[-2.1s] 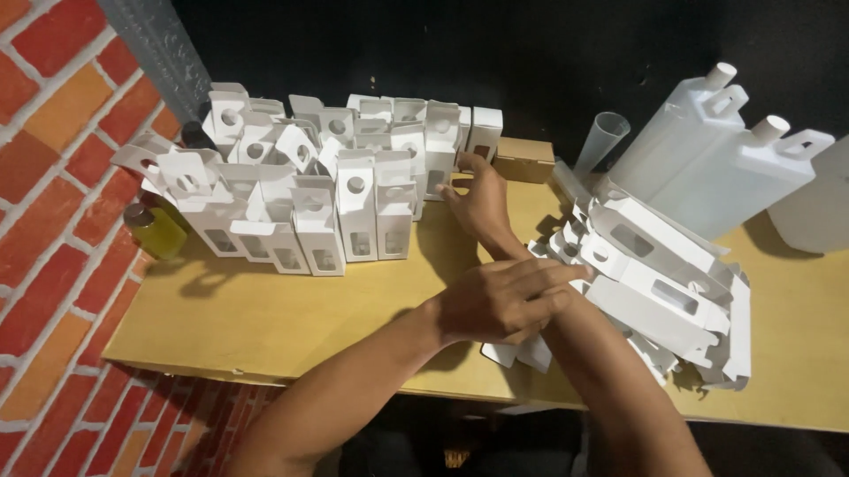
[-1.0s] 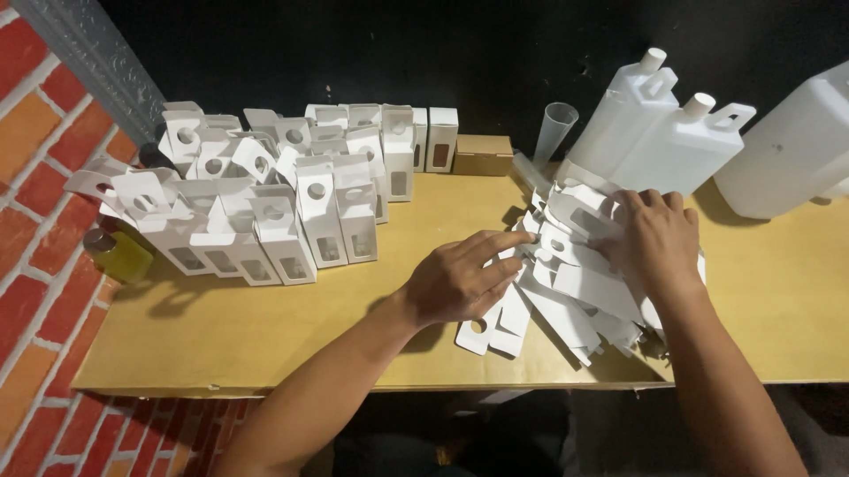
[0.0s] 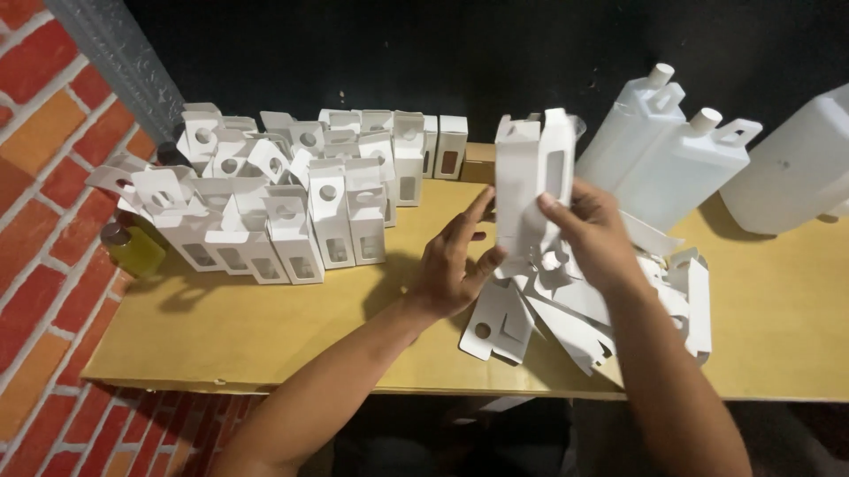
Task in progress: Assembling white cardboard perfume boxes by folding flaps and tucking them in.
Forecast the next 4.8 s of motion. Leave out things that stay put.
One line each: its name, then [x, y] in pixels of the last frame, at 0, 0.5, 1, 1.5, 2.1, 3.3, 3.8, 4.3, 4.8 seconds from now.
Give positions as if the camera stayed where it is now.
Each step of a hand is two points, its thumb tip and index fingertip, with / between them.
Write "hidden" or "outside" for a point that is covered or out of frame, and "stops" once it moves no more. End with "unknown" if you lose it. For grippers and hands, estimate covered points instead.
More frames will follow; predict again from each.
white cardboard perfume box with window: [535, 186] [494, 186] [520, 214] [529, 220] [523, 213] [535, 221] [514, 227] [529, 226] [484, 207]
left hand: [504, 251]/[490, 194] [502, 241]/[475, 184] [499, 245]/[491, 202] [499, 236]/[514, 209] [482, 225]/[503, 201] [499, 245]/[506, 247] [493, 238]/[486, 239] [508, 255]/[500, 232] [484, 240]/[417, 213]
right hand: [533, 201]/[528, 194] [499, 211]/[496, 172] [500, 247]/[511, 205] [511, 230]/[527, 198] [511, 231]/[556, 204] [518, 249]/[548, 244] [504, 248]/[534, 238] [508, 254]/[546, 215] [499, 250]/[518, 179]

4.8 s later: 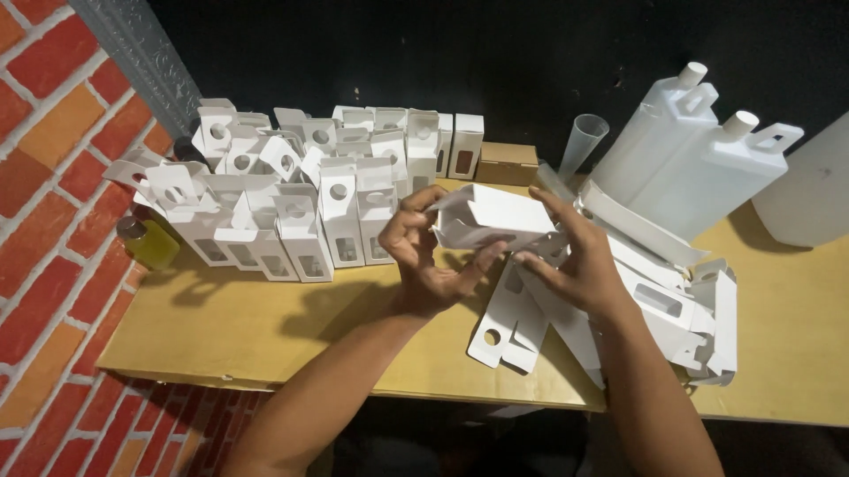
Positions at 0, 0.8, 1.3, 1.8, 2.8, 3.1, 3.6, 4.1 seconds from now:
white cardboard perfume box with window: [494, 219] [544, 226] [544, 222] [541, 227] [530, 253] [526, 251] [526, 241] [527, 235]
left hand: [496, 246]/[427, 217] [516, 251]/[513, 214] [518, 262]/[501, 197] [533, 262]/[526, 210] [512, 249]/[525, 238] [502, 242]/[517, 233] [506, 252]/[506, 226] [525, 267]/[492, 217]
right hand: [512, 256]/[534, 183] [589, 214]/[615, 180] [536, 251]/[592, 183] [523, 258]/[577, 193] [555, 262]/[550, 198] [562, 254]/[547, 202] [557, 248]/[567, 204] [553, 238]/[553, 242]

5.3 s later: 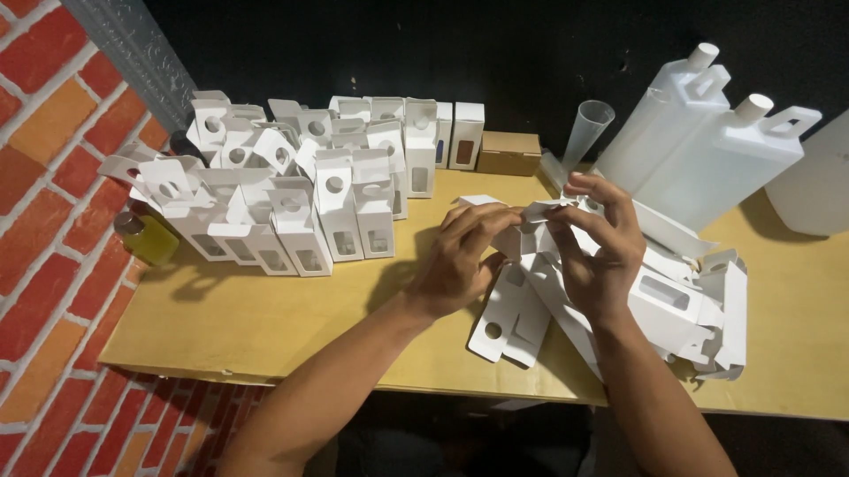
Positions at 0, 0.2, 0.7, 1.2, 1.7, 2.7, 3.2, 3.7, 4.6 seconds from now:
white cardboard perfume box with window: [520, 228] [521, 229] [535, 229] [538, 224] [517, 215] [499, 256] [522, 241] [537, 236] [521, 206]
left hand: [510, 251]/[518, 217] [506, 249]/[515, 218] [519, 258]/[535, 216] [523, 253]/[521, 210] [518, 245]/[506, 187] [482, 208]/[469, 190] [481, 219]/[509, 188] [506, 245]/[526, 197] [518, 245]/[490, 183]
right hand: [553, 211]/[549, 213] [551, 214]/[546, 215] [543, 216]/[544, 216] [545, 234]/[514, 224] [539, 242]/[589, 166] [519, 252]/[503, 228] [530, 239]/[523, 204] [532, 234]/[544, 194] [528, 245]/[549, 190]

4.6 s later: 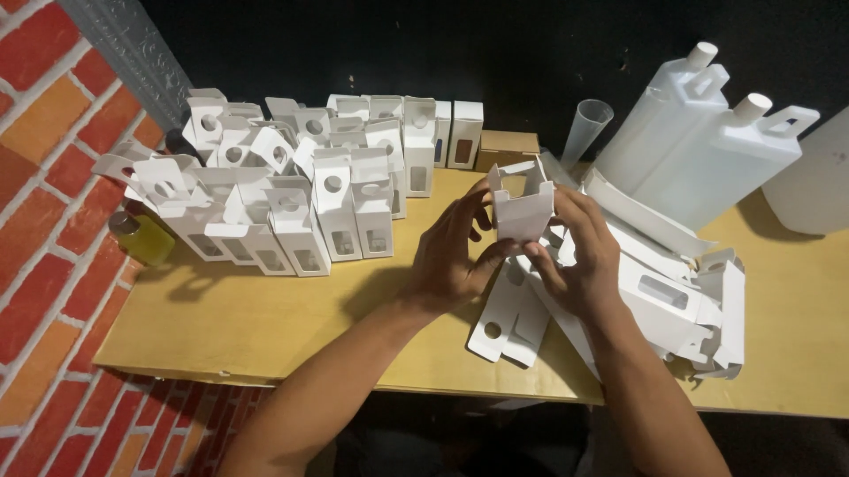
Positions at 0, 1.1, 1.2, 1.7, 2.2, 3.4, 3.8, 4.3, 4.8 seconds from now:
white cardboard perfume box with window: [521, 205] [512, 221] [513, 219] [519, 188] [540, 190] [527, 210] [521, 207] [507, 203] [514, 206]
left hand: [518, 244]/[490, 182] [520, 248]/[464, 194] [518, 243]/[465, 194] [480, 216]/[441, 173] [510, 237]/[491, 211] [505, 237]/[509, 194] [505, 228]/[508, 196] [488, 218]/[497, 200] [496, 222]/[506, 213]
right hand: [528, 244]/[549, 189] [511, 238]/[536, 201] [514, 235]/[540, 198] [530, 219]/[635, 162] [593, 208]/[618, 163] [529, 237]/[585, 193] [525, 256]/[587, 194] [512, 309]/[489, 267] [583, 306]/[509, 264]

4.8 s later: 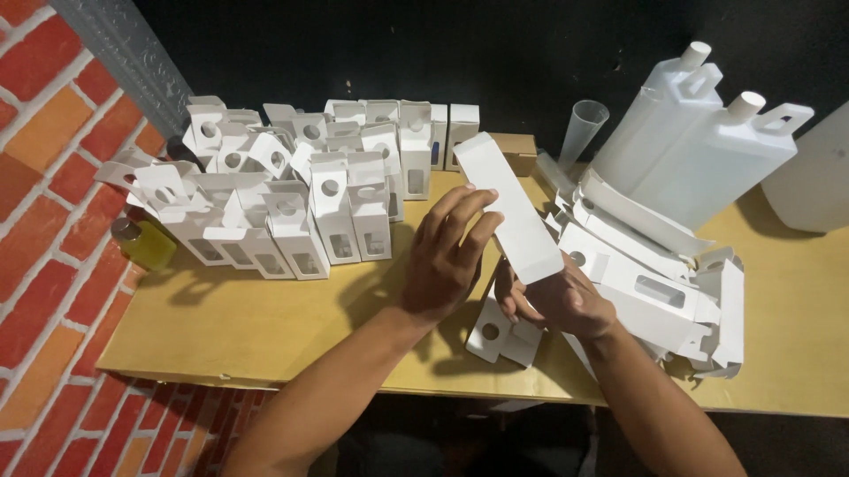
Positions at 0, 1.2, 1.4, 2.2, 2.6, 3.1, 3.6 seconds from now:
white cardboard perfume box with window: [508, 208] [495, 217] [499, 227] [518, 204] [544, 220] [540, 235] [537, 242]
left hand: [491, 224]/[500, 216] [480, 224]/[475, 186] [493, 254]/[481, 193] [496, 233]/[465, 180] [509, 244]/[496, 232] [520, 244]/[547, 241] [522, 254]/[515, 250]
right hand: [578, 306]/[504, 266] [533, 268]/[516, 247] [552, 231]/[539, 221] [517, 254]/[564, 199] [537, 234]/[634, 191] [517, 236]/[578, 209] [524, 261]/[560, 245]

